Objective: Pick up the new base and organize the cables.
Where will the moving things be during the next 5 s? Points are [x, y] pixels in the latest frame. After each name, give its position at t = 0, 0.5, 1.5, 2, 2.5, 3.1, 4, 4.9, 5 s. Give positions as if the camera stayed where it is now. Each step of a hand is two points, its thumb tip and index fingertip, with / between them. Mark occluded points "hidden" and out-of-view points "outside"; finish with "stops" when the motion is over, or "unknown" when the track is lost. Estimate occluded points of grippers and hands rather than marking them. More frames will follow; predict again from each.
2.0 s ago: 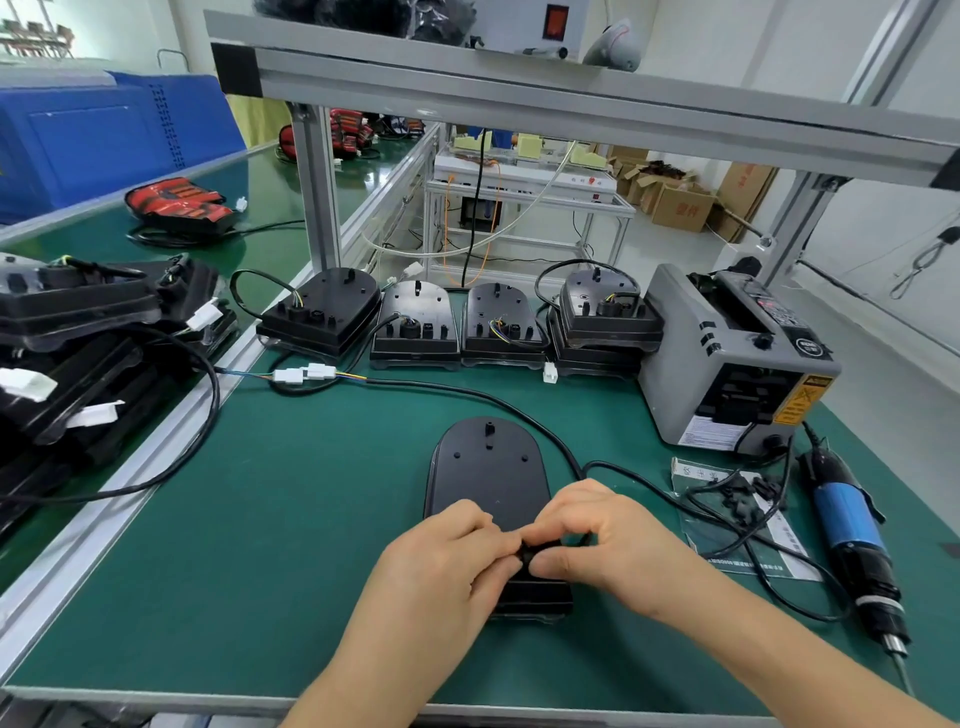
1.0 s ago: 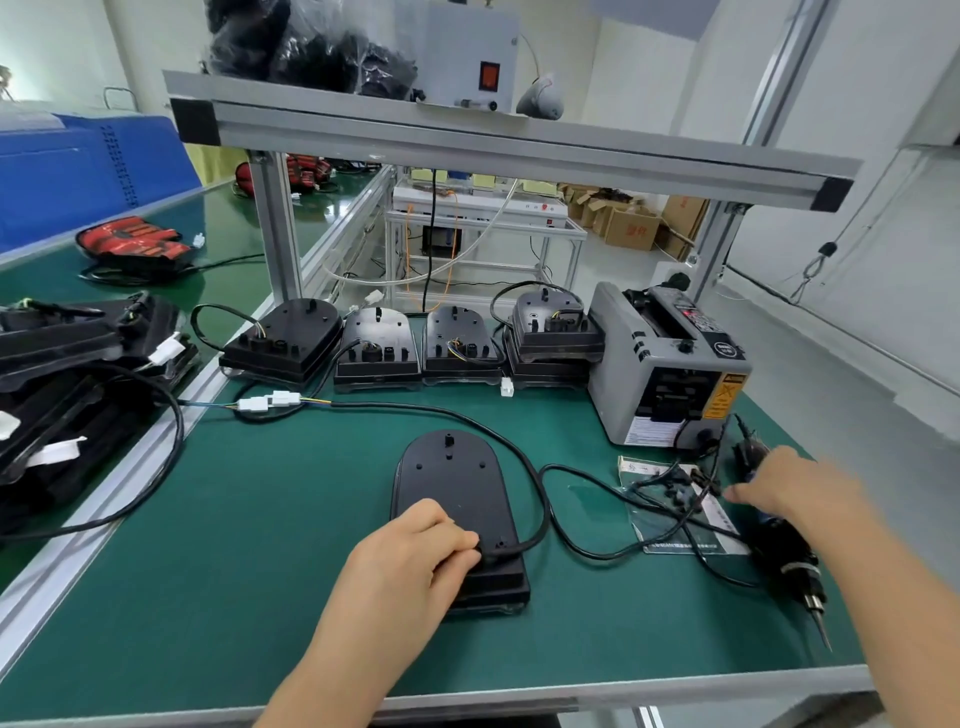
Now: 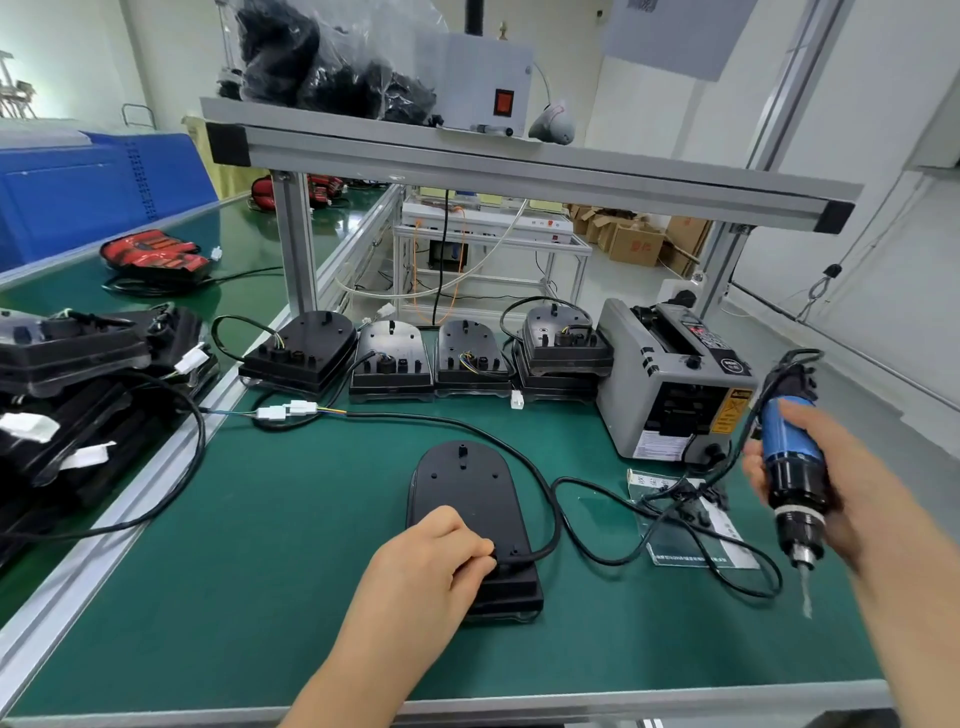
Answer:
blue and black electric screwdriver: [792, 458] [610, 358] [551, 358] [539, 358] [535, 361] [527, 355] [538, 353] [788, 498] [783, 512]
left hand: [489, 563]/[495, 564] [493, 560]/[498, 561] [490, 572]/[491, 567] [494, 563]/[480, 562] [495, 559]/[473, 562] [523, 553]/[503, 522] [514, 547]/[504, 526] [513, 554]/[508, 548] [513, 555]/[508, 548]
right hand: [764, 406]/[751, 432] [595, 318]/[602, 326] [526, 345]/[533, 344] [511, 347]/[515, 347] [511, 354]/[516, 353] [494, 356]/[508, 354] [499, 348]/[514, 342] [750, 449]/[788, 472] [740, 473]/[802, 479]

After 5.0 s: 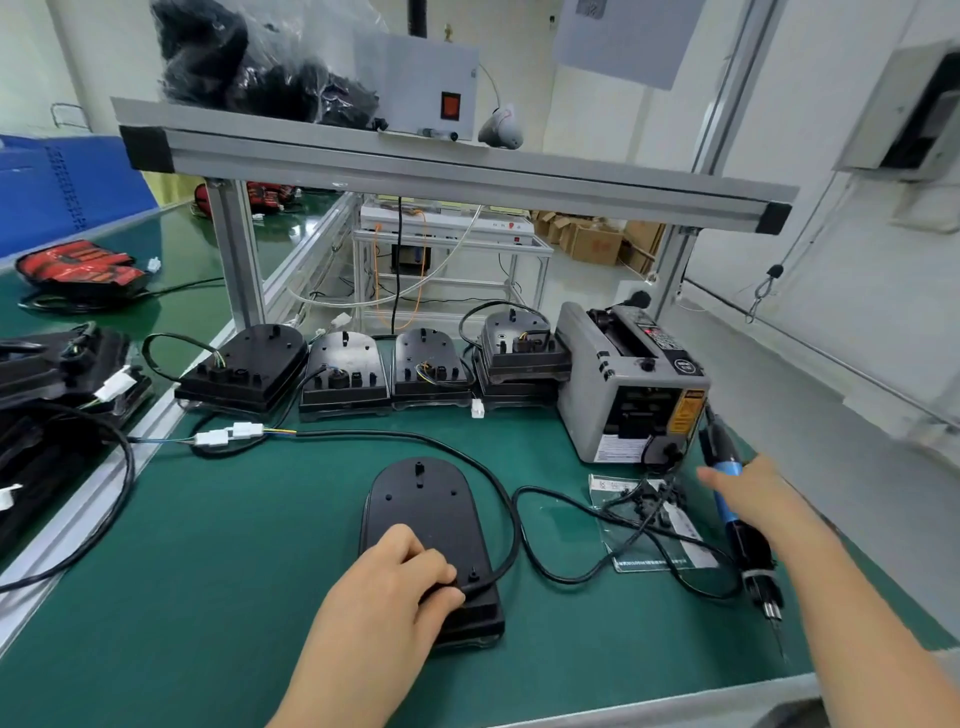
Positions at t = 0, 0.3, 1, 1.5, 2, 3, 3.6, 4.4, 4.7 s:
blue and black electric screwdriver: [738, 510] [728, 525] [730, 536] [735, 541] hidden hidden [726, 521] stops
small piece of black tape: hidden hidden hidden hidden hidden hidden [533, 451] [390, 540] [389, 541]
left hand: [470, 580]/[465, 572] [469, 578]/[466, 567] [469, 573]/[465, 562] [468, 575]/[463, 562] [470, 574]/[463, 563] [469, 576]/[465, 564] [438, 554]/[452, 536] [367, 536]/[373, 496] [367, 537]/[371, 497]
right hand: [697, 472]/[755, 474] [682, 480]/[734, 477] [680, 492]/[723, 469] [676, 489]/[720, 462] [652, 428]/[647, 433] [651, 409]/[656, 415] [534, 443]/[534, 453] [395, 535]/[401, 540] [392, 533]/[398, 540]

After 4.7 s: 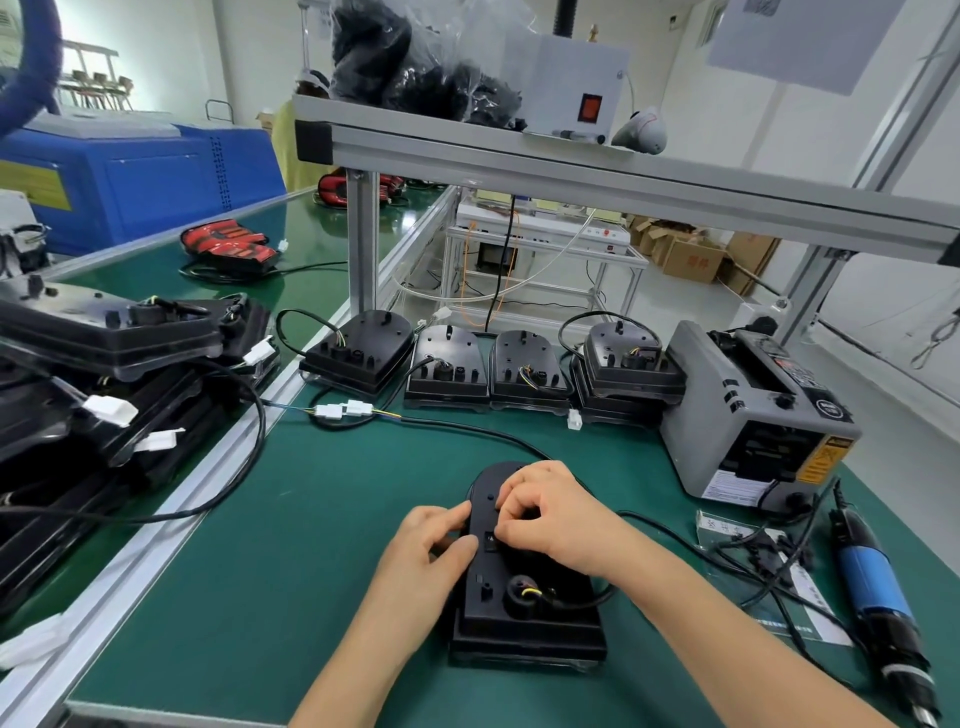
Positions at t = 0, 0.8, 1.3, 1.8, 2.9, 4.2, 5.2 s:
left hand: [470, 533]/[475, 494] [478, 525]/[475, 498] [492, 514]/[478, 490] [505, 523]/[482, 482] [505, 529]/[512, 518] [425, 418]/[430, 418] [477, 557]/[454, 541]
right hand: [494, 534]/[503, 543] [496, 531]/[506, 541] [552, 520]/[498, 504] [552, 532]/[501, 513] [550, 532]/[503, 512] [562, 635]/[576, 565] [569, 611]/[583, 534]

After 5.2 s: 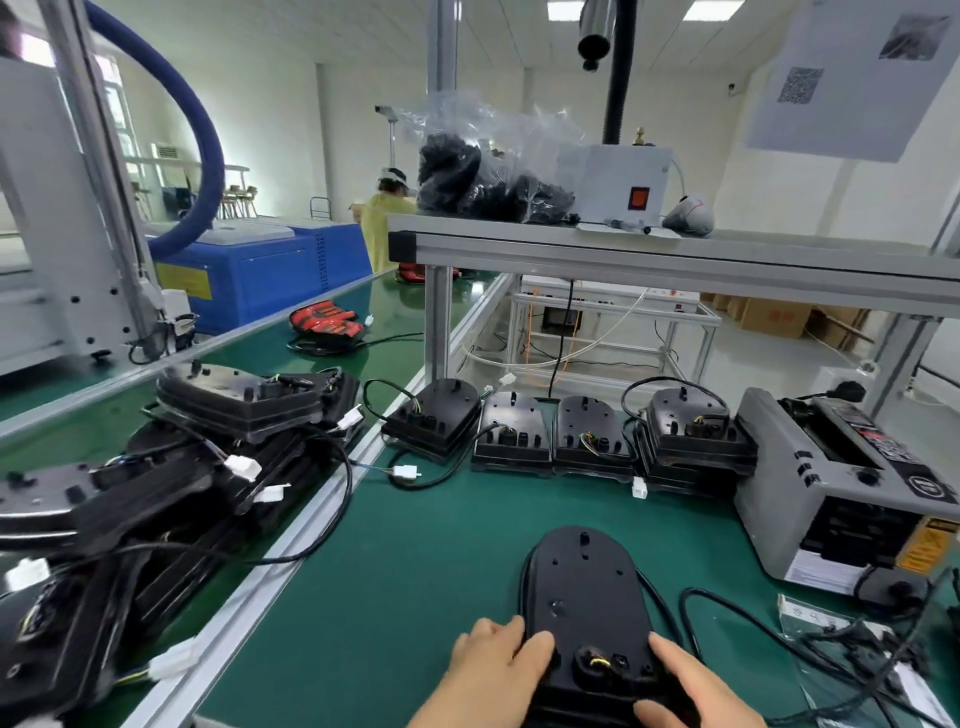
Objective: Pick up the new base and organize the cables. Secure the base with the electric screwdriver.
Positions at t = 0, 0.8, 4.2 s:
black plastic base: [593, 623] [522, 540] hidden
black plastic base: [511, 432] [511, 432] [520, 455]
left hand: [538, 621]/[517, 604] [499, 572]/[489, 571] [508, 465]/[497, 451]
right hand: [631, 686]/[644, 606] [576, 572]/[560, 529] [606, 614]/[596, 614]

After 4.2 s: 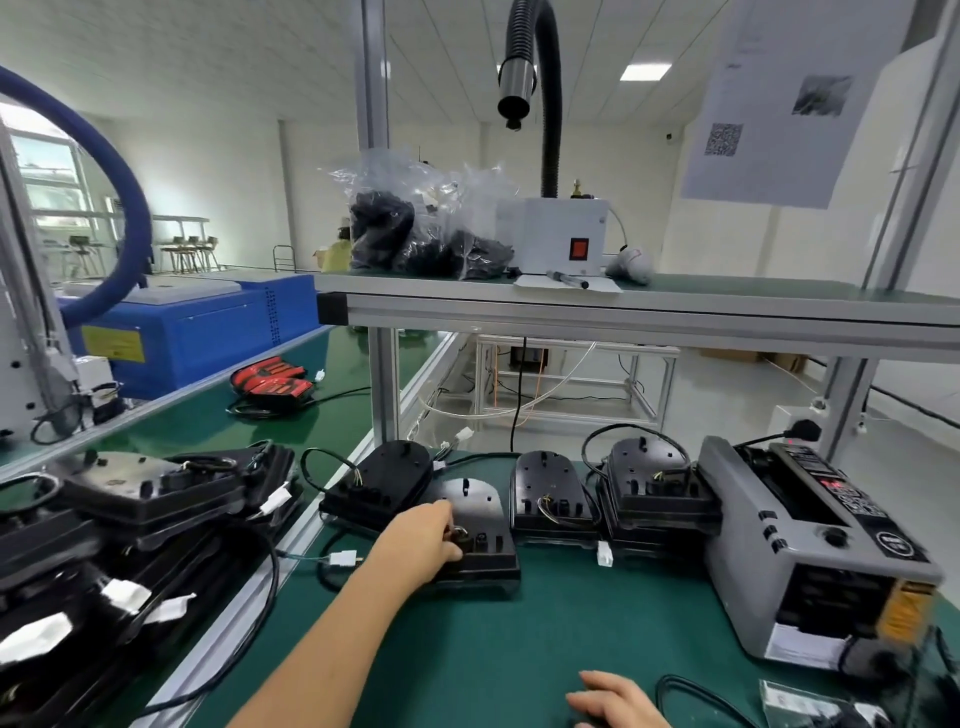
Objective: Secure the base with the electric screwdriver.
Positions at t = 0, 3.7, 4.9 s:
black plastic base: [470, 533] [549, 714] outside
black cable with white connector: hidden [368, 614] [423, 673]
left hand: [457, 544]/[445, 529] [468, 521]/[488, 536] outside

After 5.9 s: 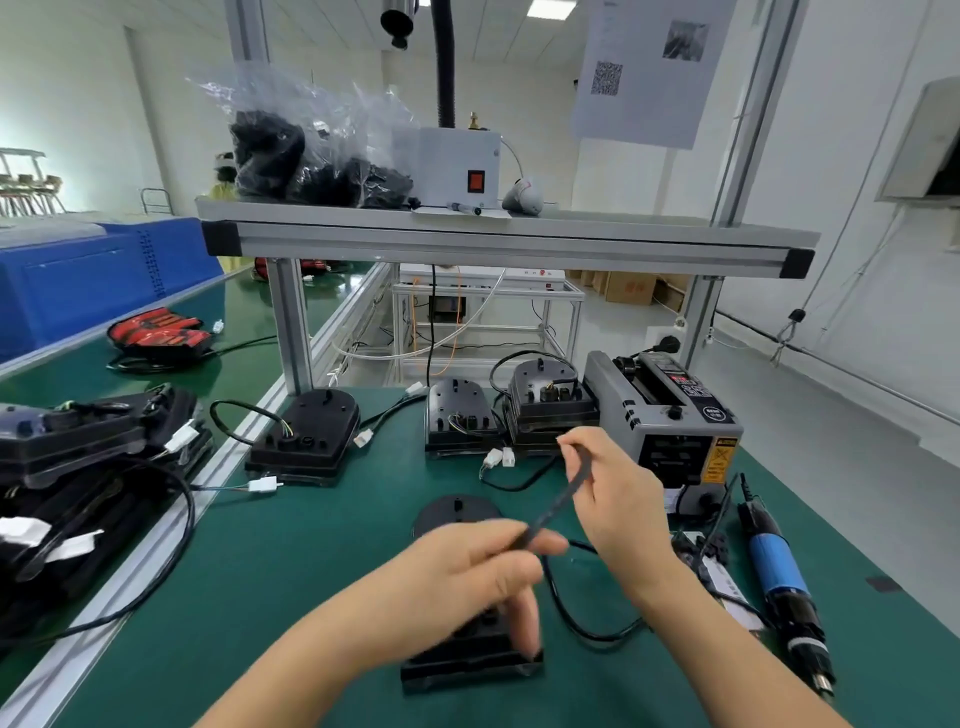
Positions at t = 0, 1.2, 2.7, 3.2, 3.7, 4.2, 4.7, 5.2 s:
black cable with white connector: [570, 488] [493, 426] [610, 335] [610, 384] [610, 429] [609, 469] [645, 538] [649, 555]
left hand: [519, 555]/[567, 567] [363, 438]/[384, 452] [419, 485]/[439, 502] unknown
right hand: [568, 453]/[560, 445] [594, 514]/[590, 514] [816, 190]/[809, 217] unknown

